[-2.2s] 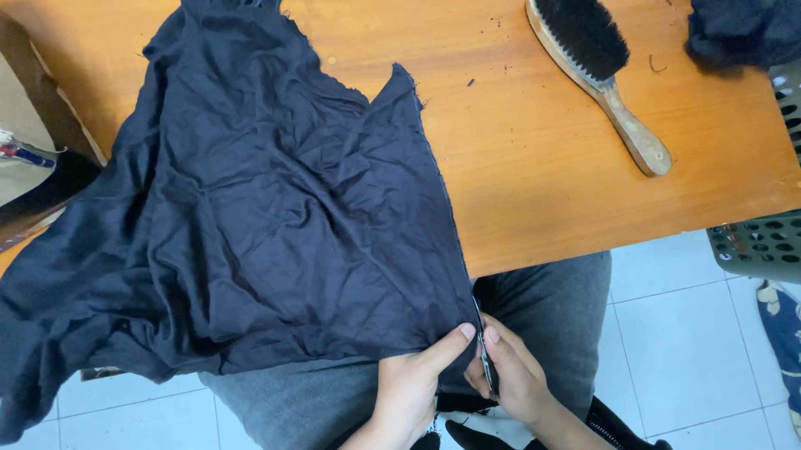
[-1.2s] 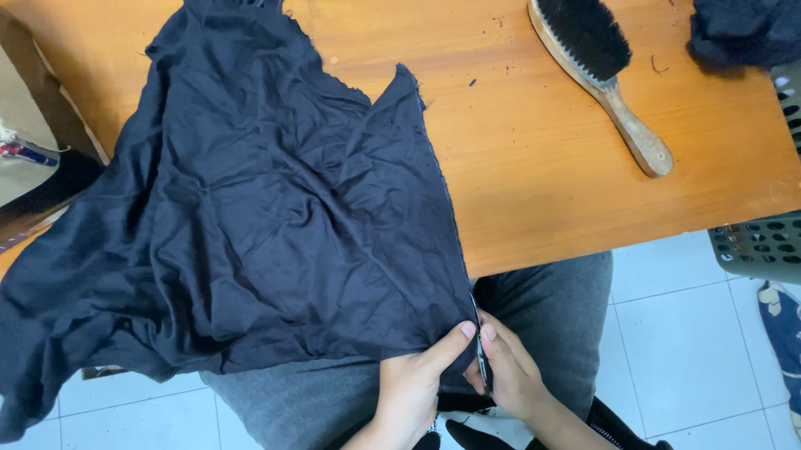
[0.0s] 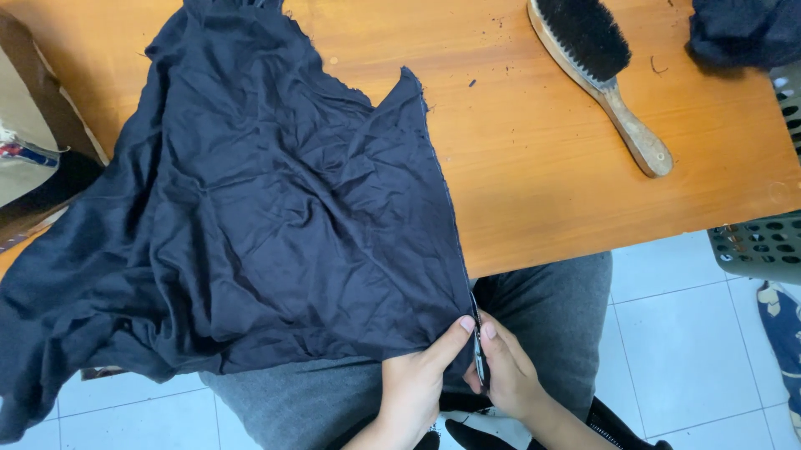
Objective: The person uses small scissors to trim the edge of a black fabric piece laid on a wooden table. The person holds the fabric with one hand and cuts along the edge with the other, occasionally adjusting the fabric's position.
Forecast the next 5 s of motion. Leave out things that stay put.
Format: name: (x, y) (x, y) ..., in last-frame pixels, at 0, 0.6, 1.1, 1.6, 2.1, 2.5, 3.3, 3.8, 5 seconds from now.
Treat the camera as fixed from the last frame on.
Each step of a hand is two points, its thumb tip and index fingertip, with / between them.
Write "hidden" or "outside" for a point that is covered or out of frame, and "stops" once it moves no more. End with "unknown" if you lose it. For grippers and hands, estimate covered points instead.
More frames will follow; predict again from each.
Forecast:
right hand: (483, 323)/(443, 315) (482, 324)/(445, 310) (480, 322)/(444, 335) (481, 320)/(443, 319) (478, 320)/(446, 332) (480, 318)/(450, 336) (483, 316)/(442, 316) (481, 313)/(442, 320) (480, 312)/(441, 308)

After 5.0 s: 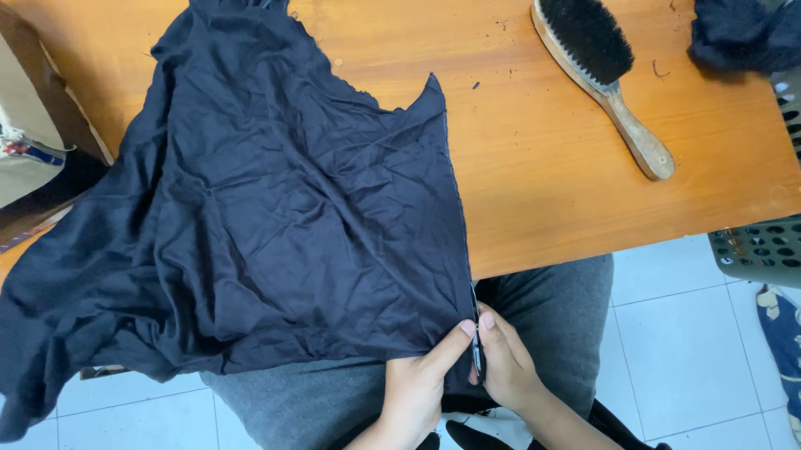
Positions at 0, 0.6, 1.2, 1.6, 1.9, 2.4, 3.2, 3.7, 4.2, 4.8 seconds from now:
left hand: (466, 323)/(449, 296) (459, 316)/(438, 288) (462, 320)/(433, 285) (466, 324)/(446, 292) (468, 324)/(453, 297) (468, 324)/(453, 296) (473, 327)/(470, 329) (472, 327)/(470, 331) (472, 328)/(468, 334) (470, 334)/(469, 349)
right hand: (483, 314)/(443, 310) (485, 317)/(457, 332) (488, 317)/(447, 322) (490, 313)/(449, 311) stops

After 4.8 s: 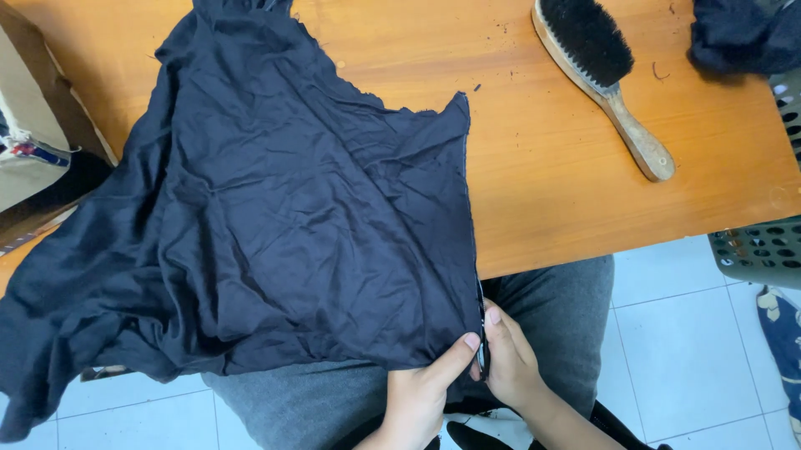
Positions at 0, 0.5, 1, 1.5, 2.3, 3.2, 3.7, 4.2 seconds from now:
left hand: (472, 333)/(471, 349) (470, 334)/(470, 359) (474, 341)/(473, 358) (475, 342)/(471, 354) (475, 341)/(473, 361) (473, 345)/(451, 301) (475, 345)/(471, 327) (473, 349)/(467, 322)
right hand: (492, 309)/(447, 312) (491, 309)/(465, 346) (491, 311)/(444, 317) (492, 310)/(447, 310) (496, 311)/(452, 327) (492, 311)/(449, 314) (496, 311)/(452, 321) (493, 311)/(447, 326)

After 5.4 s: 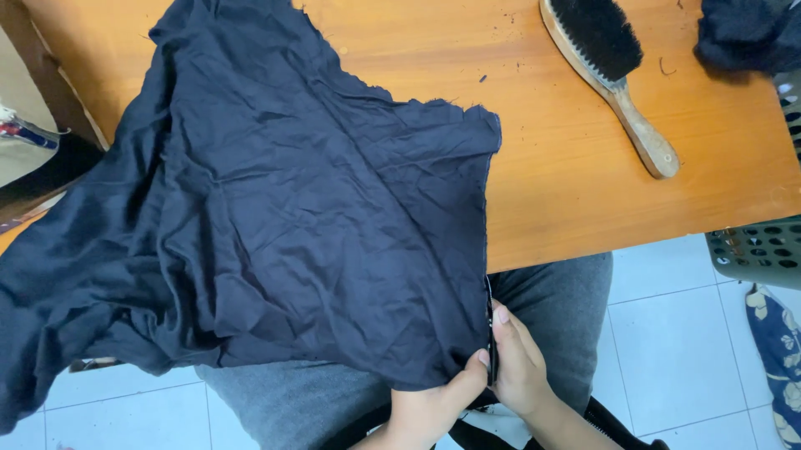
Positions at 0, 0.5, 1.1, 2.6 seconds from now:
left hand: (481, 354)/(468, 314) (479, 354)/(466, 313) (476, 353)/(468, 317) (472, 351)/(450, 306)

